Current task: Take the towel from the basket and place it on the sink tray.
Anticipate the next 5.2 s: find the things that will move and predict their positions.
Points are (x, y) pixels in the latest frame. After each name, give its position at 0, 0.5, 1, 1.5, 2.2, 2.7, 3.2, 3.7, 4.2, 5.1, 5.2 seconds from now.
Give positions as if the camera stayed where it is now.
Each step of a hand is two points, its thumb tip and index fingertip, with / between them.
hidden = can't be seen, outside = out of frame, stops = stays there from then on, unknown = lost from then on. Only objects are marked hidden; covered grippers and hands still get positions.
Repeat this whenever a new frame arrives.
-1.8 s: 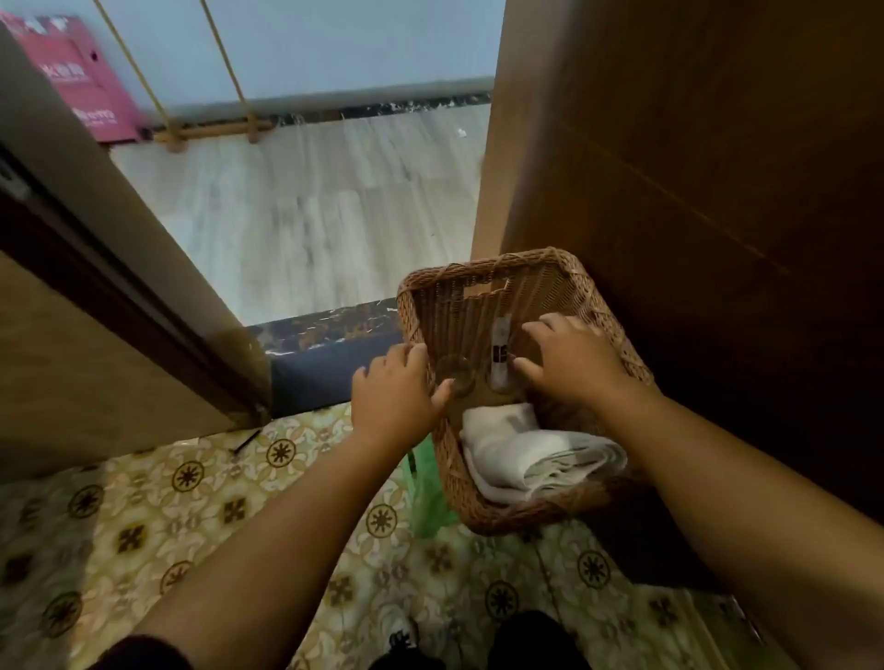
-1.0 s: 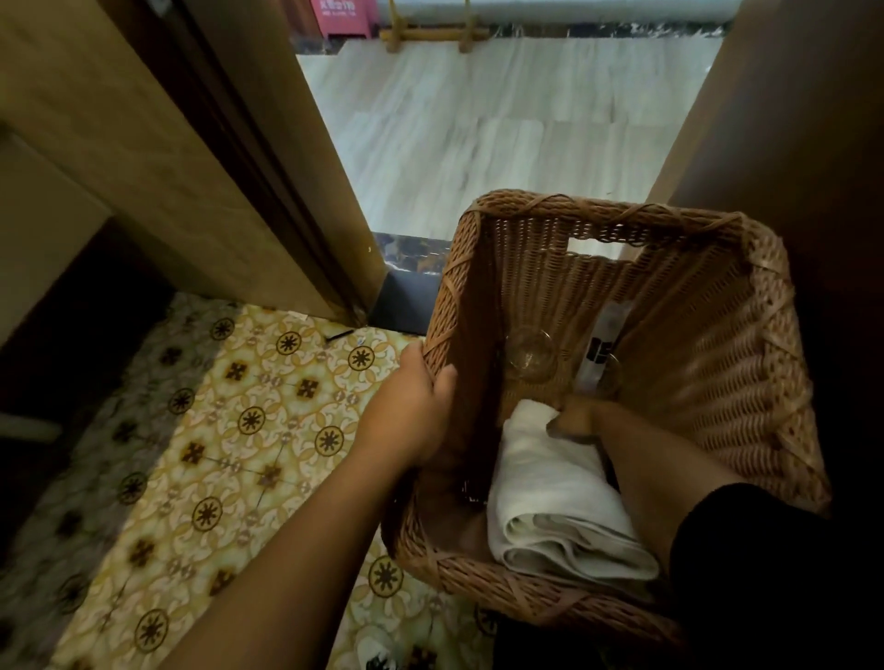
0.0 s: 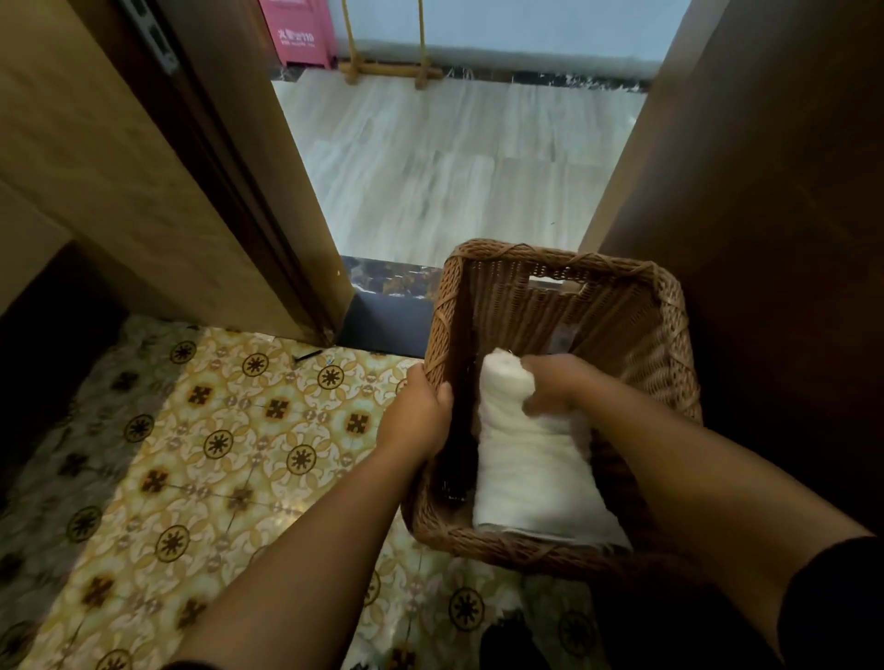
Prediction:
folded white towel: (532, 463) (512, 376) outside outside outside outside outside outside outside outside outside
left hand: (443, 380)/(425, 375) (448, 392)/(410, 343) (127, 419)/(179, 229) outside outside outside outside outside outside outside outside
right hand: (526, 410)/(521, 367) (559, 381)/(565, 325) unknown

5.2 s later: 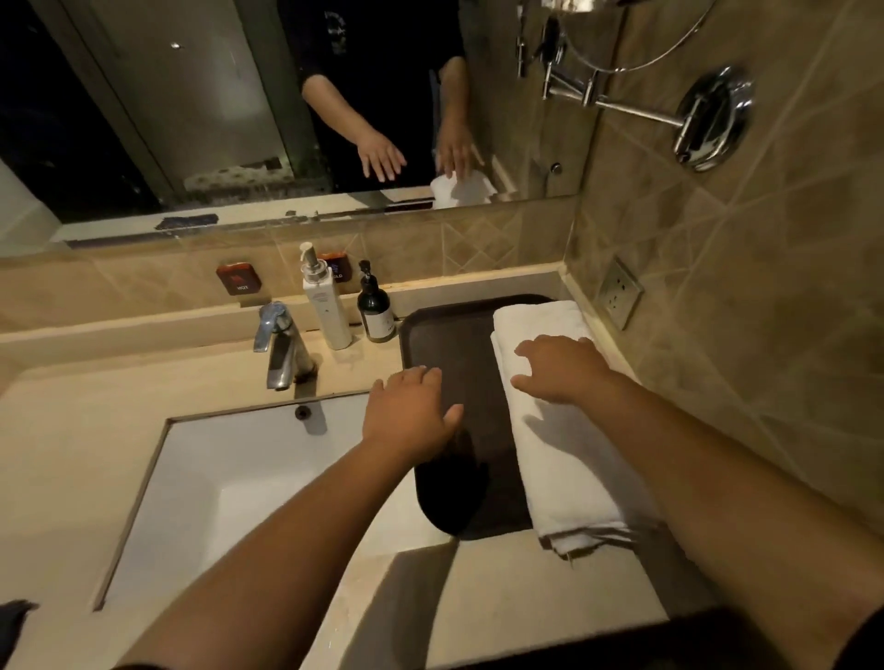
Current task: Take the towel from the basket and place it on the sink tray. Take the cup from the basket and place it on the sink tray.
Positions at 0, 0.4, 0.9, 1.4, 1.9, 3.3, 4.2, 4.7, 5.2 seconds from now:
left hand: (462, 403)/(438, 367) (384, 524)/(373, 485) outside unknown
right hand: (509, 376)/(517, 347) (469, 531)/(499, 493) outside unknown

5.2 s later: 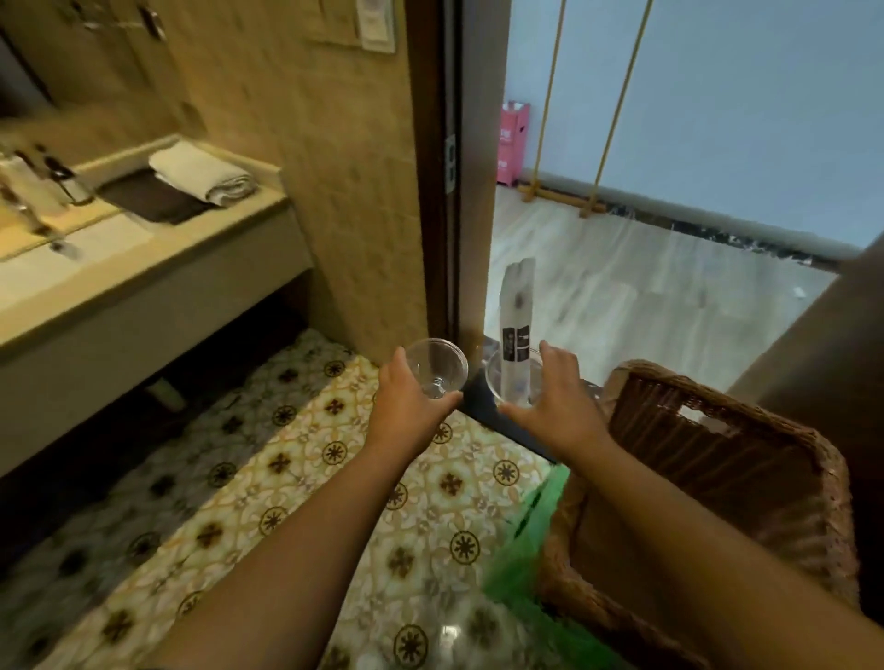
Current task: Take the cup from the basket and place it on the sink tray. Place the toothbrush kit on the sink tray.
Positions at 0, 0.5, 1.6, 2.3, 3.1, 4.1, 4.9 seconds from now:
clear plastic cup: (435, 369) (226, 332) (117, 185) (94, 172) (106, 186) stops
clear plastic cup: (512, 376) (300, 311) (163, 172) (130, 156) (134, 175) stops
toothbrush kit in white packet: (515, 338) (292, 281) (142, 141) (107, 126) (112, 146) (113, 148) (141, 182)
left hand: (462, 392)/(401, 346) (241, 335)/(185, 315) (133, 180)/(87, 174) (107, 164)/(69, 165) (118, 178)/(85, 179) (113, 175)/(74, 180) (141, 187)/(149, 189)
right hand: (496, 406)/(533, 340) (274, 331)/(302, 281) (153, 177)/(163, 145) (122, 157)/(127, 134) (125, 172)/(130, 156) (110, 151)/(116, 156) (130, 181)/(138, 180)

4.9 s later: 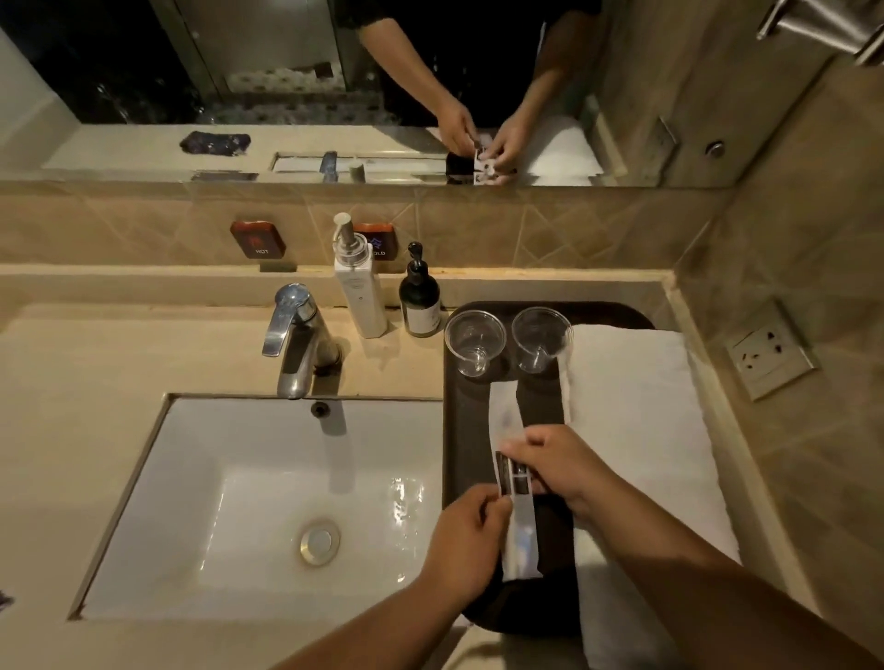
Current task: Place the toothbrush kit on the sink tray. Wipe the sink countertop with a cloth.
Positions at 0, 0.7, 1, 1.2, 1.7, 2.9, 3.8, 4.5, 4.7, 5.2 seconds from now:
toothbrush kit in white packet: (514, 477) (499, 493) (500, 492) (499, 491) (499, 493) outside hidden hidden hidden hidden
dark blue folded cloth: outside outside outside outside outside outside outside outside outside (16, 349)
left hand: (505, 495)/(515, 506) (494, 537)/(489, 505) (495, 587)/(492, 543) (505, 592)/(500, 531) (506, 558)/(496, 512) outside outside outside outside outside
right hand: (500, 444)/(516, 460) (500, 457)/(511, 444) (509, 463)/(505, 446) (499, 489)/(491, 457) (497, 483)/(490, 458) outside/(104, 611) outside outside outside outside

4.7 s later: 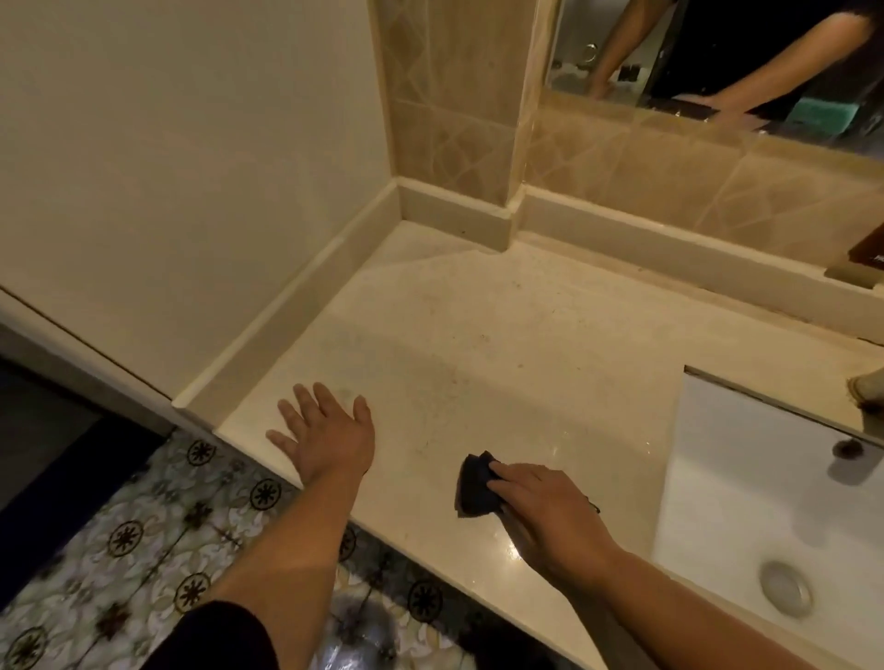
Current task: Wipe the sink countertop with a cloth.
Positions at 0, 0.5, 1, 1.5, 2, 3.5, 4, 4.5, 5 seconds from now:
dark blue folded cloth: (504, 490) (561, 270) (513, 286) (465, 532) (501, 561) (513, 518) (480, 657) (667, 329) (625, 314)
left hand: (355, 399)/(312, 388) (353, 399)/(311, 386) (358, 401)/(317, 390) (353, 399)/(310, 387) (355, 402)/(312, 387) (351, 384)/(308, 370) stops
right hand: (500, 507)/(484, 485) (562, 247)/(553, 249) (503, 295)/(498, 275) (463, 584)/(427, 534) (513, 525)/(475, 524) (511, 560)/(481, 516) (487, 626)/(468, 585) (682, 309)/(660, 297) (626, 325)/(618, 302)

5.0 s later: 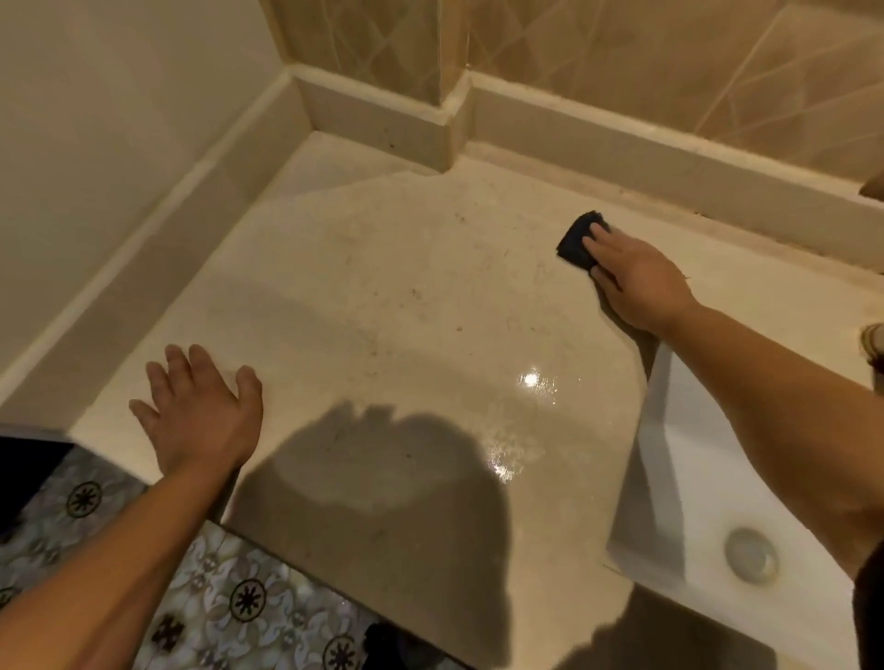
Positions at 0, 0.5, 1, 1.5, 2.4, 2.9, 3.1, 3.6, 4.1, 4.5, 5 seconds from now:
dark blue folded cloth: (601, 251) (483, 583) outside (554, 391) (416, 466) (288, 653) outside outside (474, 500) (475, 482) (460, 507)
left hand: (242, 370)/(192, 353) (244, 370)/(191, 349) (244, 370)/(192, 347) (245, 372)/(196, 352) (250, 367)/(198, 350) (247, 374)/(205, 349) (252, 411)/(239, 376) outside/(334, 668) (404, 473)/(434, 450) (391, 481)/(416, 464) (437, 549)/(446, 462)
right hand: (599, 268)/(592, 238) (475, 639)/(447, 587) (409, 659)/(391, 613) (585, 361)/(539, 345) (406, 510)/(383, 478) outside/(288, 629) outside outside (549, 511)/(531, 498) (491, 538)/(492, 531) (458, 551)/(483, 477)

